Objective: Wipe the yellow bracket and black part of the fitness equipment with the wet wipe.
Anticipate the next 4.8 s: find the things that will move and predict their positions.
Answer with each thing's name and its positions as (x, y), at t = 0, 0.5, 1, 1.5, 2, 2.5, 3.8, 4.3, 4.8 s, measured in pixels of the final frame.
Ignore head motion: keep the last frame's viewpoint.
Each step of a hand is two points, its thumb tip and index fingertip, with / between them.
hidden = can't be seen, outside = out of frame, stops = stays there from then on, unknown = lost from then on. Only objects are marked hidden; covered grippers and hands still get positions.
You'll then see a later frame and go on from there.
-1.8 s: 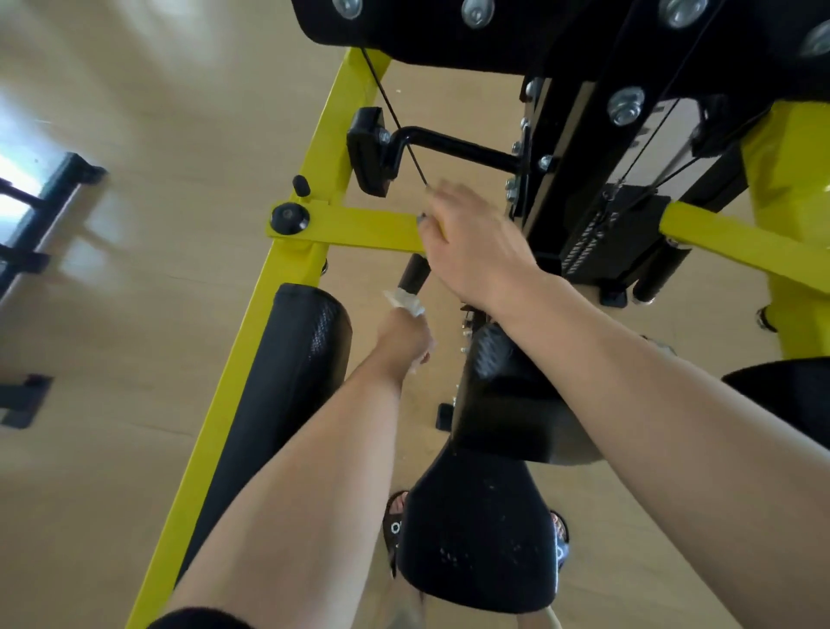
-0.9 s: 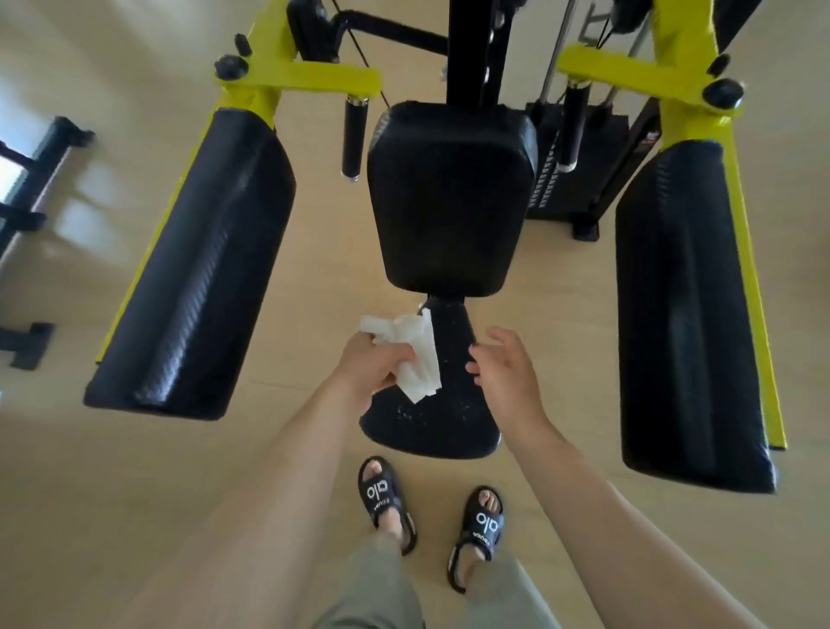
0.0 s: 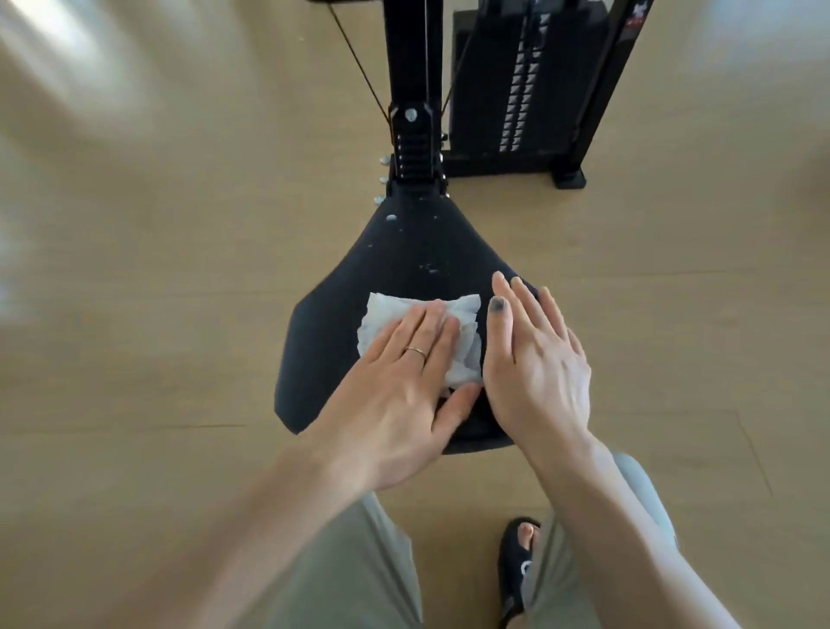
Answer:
white wet wipe: (419, 335) (408, 426) (499, 392) (506, 343) (497, 373) (473, 370) (439, 369) (450, 294) (453, 230)
left hand: (471, 379)/(450, 307) (404, 478)/(437, 414) (505, 428)/(528, 368) (545, 408)/(572, 347) (510, 395)/(527, 332) (477, 379)/(486, 319) (426, 383)/(461, 334) (443, 309)/(461, 266) (441, 235)/(452, 204)
right hand: (506, 303)/(501, 268) (545, 323)/(512, 363) (589, 334)/(557, 312) (596, 333)/(544, 315) (601, 350)/(543, 331) (590, 350)/(544, 324) (535, 292)/(504, 290) (515, 295)/(497, 289) (489, 241)/(476, 251)

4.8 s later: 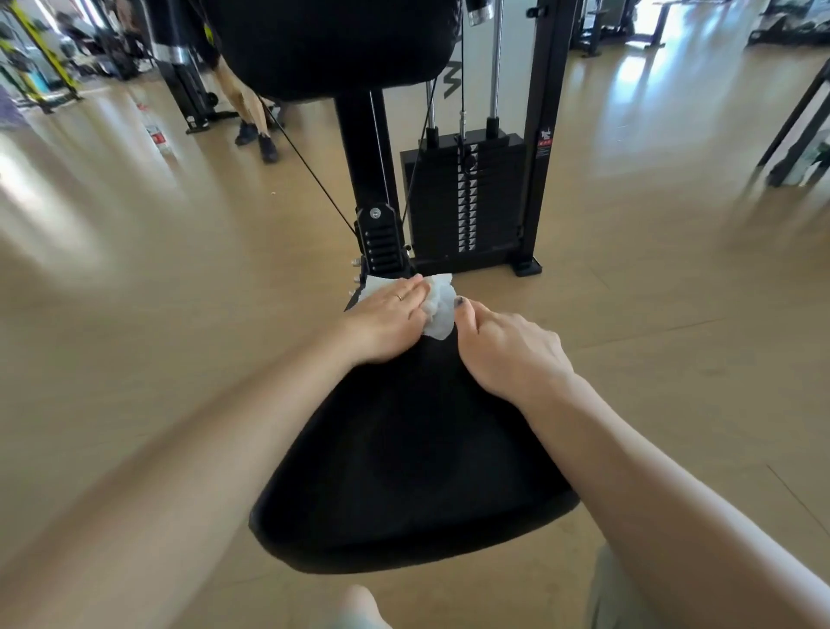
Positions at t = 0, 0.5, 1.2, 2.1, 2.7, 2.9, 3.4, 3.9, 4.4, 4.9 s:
white wet wipe: (431, 302) (450, 300) (361, 359) (403, 347) (379, 377) (427, 491) (474, 389) (496, 275) hidden hidden
left hand: (420, 306)/(425, 280) (445, 289)/(460, 291) (338, 378)/(351, 351) (373, 358)/(379, 322) (334, 384)/(331, 356) (434, 524)/(433, 426) (464, 381)/(482, 338) (498, 160)/(524, 219) unknown
right hand: (468, 298)/(457, 316) (475, 299)/(466, 323) (465, 297)/(461, 315) (470, 296)/(468, 317) (475, 298)/(475, 317) (478, 302)/(476, 320) (495, 316)/(479, 338) (485, 142)/(454, 215) unknown

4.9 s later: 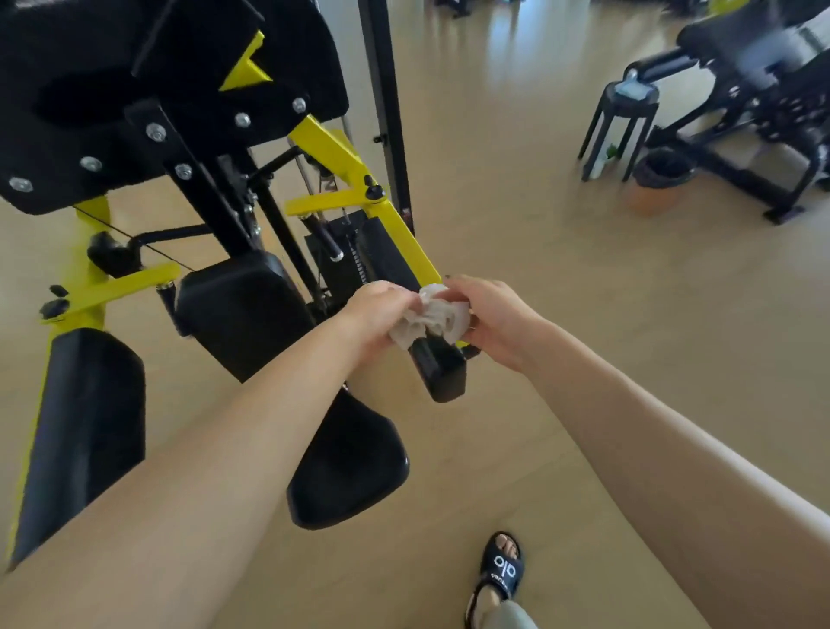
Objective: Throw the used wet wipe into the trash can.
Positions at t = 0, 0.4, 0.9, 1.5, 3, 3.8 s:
white wet wipe: (432, 316) (602, 226) (646, 176) (777, 116) (780, 13) (708, 84)
left hand: (421, 304)/(424, 306) (576, 232)/(580, 220) (652, 155)/(652, 167) (767, 101)/(764, 101) (777, 9)/(779, 5) (700, 64)/(704, 62)
right hand: (442, 285)/(433, 297) (613, 210)/(598, 216) (669, 154)/(645, 178) (779, 101)/(760, 112) (780, 7)/(775, 11) (720, 76)/(716, 82)

